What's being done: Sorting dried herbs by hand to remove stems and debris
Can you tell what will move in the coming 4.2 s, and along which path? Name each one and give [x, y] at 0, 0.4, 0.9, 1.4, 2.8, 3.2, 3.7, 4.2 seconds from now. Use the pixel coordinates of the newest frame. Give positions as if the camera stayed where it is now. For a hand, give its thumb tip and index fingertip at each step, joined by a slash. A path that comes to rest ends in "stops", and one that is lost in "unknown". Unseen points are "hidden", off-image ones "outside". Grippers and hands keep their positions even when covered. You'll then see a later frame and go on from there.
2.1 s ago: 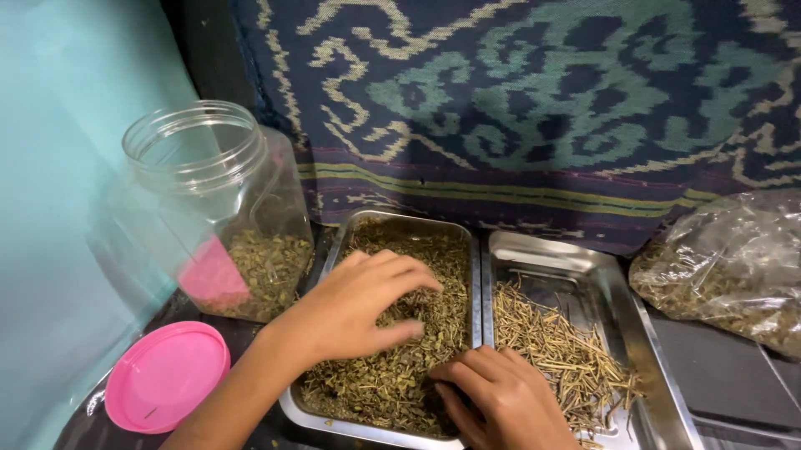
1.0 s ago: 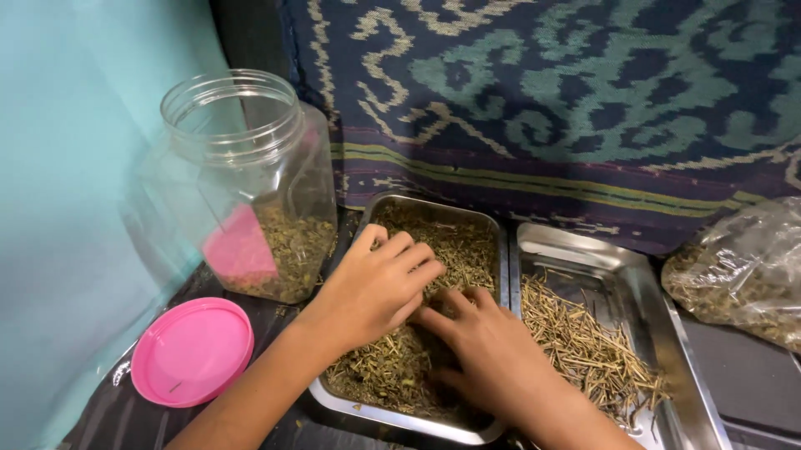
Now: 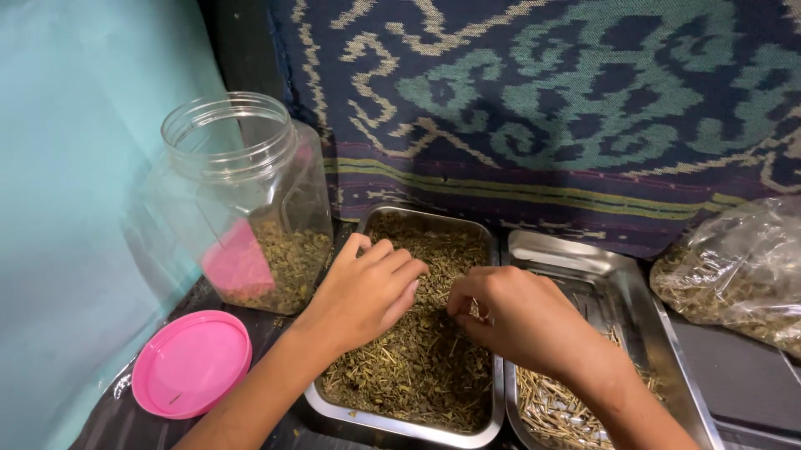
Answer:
small dried herb stem: hidden hidden hidden [464, 327] [436, 293] [488, 304] hidden hidden
left hand: [415, 284]/[418, 275] [416, 285]/[418, 276] [421, 289]/[420, 282] [434, 324]/[430, 316] [436, 293]/[435, 284] [439, 331]/[438, 319] [420, 370]/[414, 356] [422, 366]/[417, 354]
right hand: [469, 318]/[456, 318] [466, 347]/[452, 343] [455, 354]/[457, 352] [482, 325]/[471, 331] [433, 325]/[433, 319] [493, 309]/[489, 309] [526, 322]/[511, 322] [485, 353]/[472, 351]

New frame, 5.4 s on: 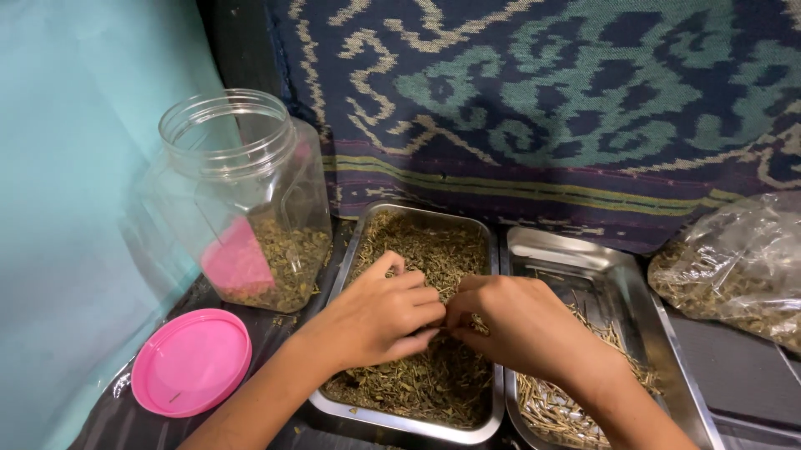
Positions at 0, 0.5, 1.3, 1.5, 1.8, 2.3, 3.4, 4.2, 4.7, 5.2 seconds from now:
small dried herb piece: hidden hidden hidden hidden hidden hidden hidden [430, 302] [447, 299] [437, 286]
left hand: [436, 333]/[428, 322] [437, 322]/[420, 313] [433, 349]/[430, 329] [436, 340]/[430, 330] [435, 352]/[431, 321] [440, 332]/[439, 317] [425, 335]/[426, 320] [428, 307]/[423, 305] [445, 301]/[441, 300] [433, 292]/[432, 289]
right hand: [461, 336]/[455, 333] [496, 314]/[495, 314] [481, 338]/[479, 345] [480, 339]/[483, 342] [479, 338]/[478, 339] [467, 328]/[472, 327] [480, 320]/[487, 329] [471, 325]/[473, 318] [454, 308]/[455, 305] [460, 310]/[456, 306]

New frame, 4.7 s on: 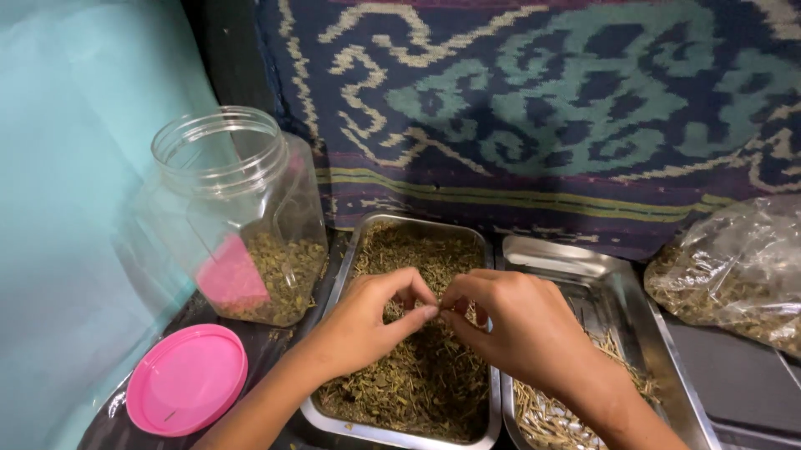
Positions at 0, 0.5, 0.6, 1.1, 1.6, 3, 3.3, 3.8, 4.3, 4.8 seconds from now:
small dried herb piece: [439, 309] [428, 297] [409, 271] [214, 138] hidden hidden hidden hidden hidden hidden
small dried herb piece: hidden hidden hidden hidden hidden [446, 310] [454, 311] [389, 256] hidden hidden
left hand: [437, 311]/[434, 310] [424, 302]/[424, 300] [399, 278]/[408, 268] [196, 143]/[212, 146] [355, 377]/[382, 363] [436, 313]/[430, 307] [449, 319]/[450, 298] [382, 255]/[382, 261] [201, 161]/[219, 140] [405, 397]/[416, 323]
right hand: [446, 318]/[447, 315] [453, 319]/[449, 316] [453, 319]/[451, 319] [459, 342]/[455, 334] [455, 343]/[455, 335] [467, 330]/[464, 330] [460, 318]/[462, 319] [480, 320]/[473, 316] [473, 323]/[470, 318] [465, 327]/[460, 319]

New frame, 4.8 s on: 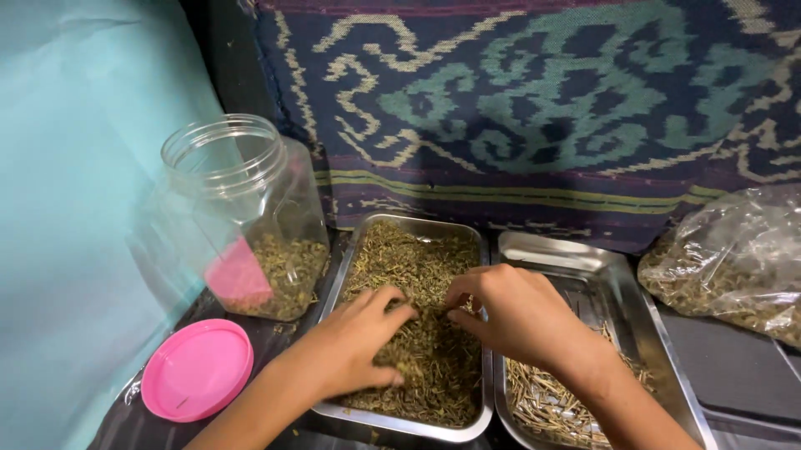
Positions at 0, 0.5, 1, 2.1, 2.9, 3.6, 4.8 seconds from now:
small dried herb sprig: hidden hidden hidden hidden [428, 279] [436, 265] [421, 277]
left hand: [400, 384]/[411, 315] [426, 309]/[421, 294] [401, 263]/[404, 253] [400, 269]/[398, 262] [401, 273]/[415, 257] [420, 284]/[428, 262] [401, 269]/[410, 269]
right hand: [456, 316]/[452, 309] [455, 317]/[451, 312] [385, 375]/[386, 362] [358, 391]/[337, 389] [435, 293]/[426, 285] [448, 271]/[431, 265] [425, 379]/[417, 370]

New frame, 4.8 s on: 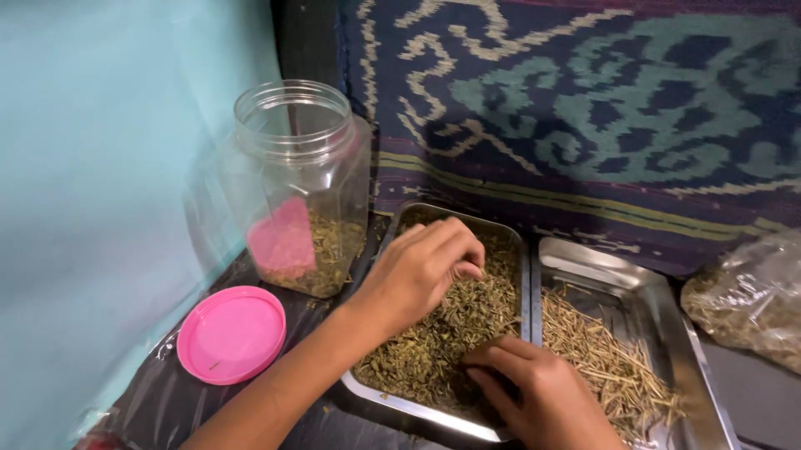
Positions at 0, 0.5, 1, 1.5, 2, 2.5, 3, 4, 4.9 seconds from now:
small dried herb sprig: [482, 273] [325, 99] hidden hidden hidden hidden hidden hidden hidden
pinch of dried herb leaves: hidden hidden hidden [411, 347] [414, 305] [435, 320] [446, 319] hidden hidden
left hand: [459, 262]/[474, 263] [320, 100]/[319, 102] [414, 330]/[419, 321] [408, 350]/[404, 350] [386, 302]/[409, 305] [429, 326]/[440, 323] [444, 327]/[455, 317] [367, 180]/[366, 190] [387, 303]/[389, 312]
right hand: [471, 375]/[462, 365] [481, 384]/[479, 379] [479, 384]/[474, 373] [479, 382]/[477, 377] [478, 386]/[475, 379] [479, 387]/[478, 381] [477, 385]/[476, 379] [476, 387]/[479, 383] [473, 387]/[480, 386]

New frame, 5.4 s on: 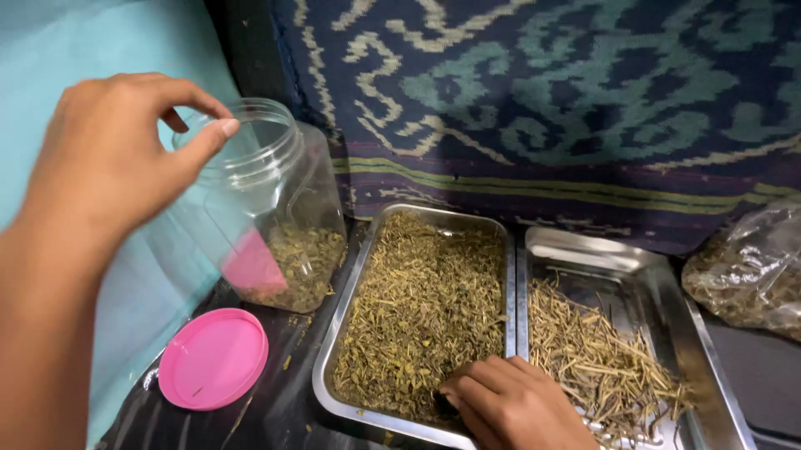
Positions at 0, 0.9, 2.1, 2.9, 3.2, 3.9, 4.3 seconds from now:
left hand: [226, 130]/[223, 135] [454, 319]/[461, 272] [427, 323]/[418, 322] [436, 306]/[429, 301] [415, 257]/[413, 251] [427, 273]/[429, 269] [378, 357]/[372, 352]
right hand: [448, 396]/[453, 393] [447, 398]/[445, 388] [465, 366]/[459, 349] [458, 369]/[457, 358] [447, 354]/[443, 337] [462, 339]/[458, 329] [459, 342]/[456, 331]

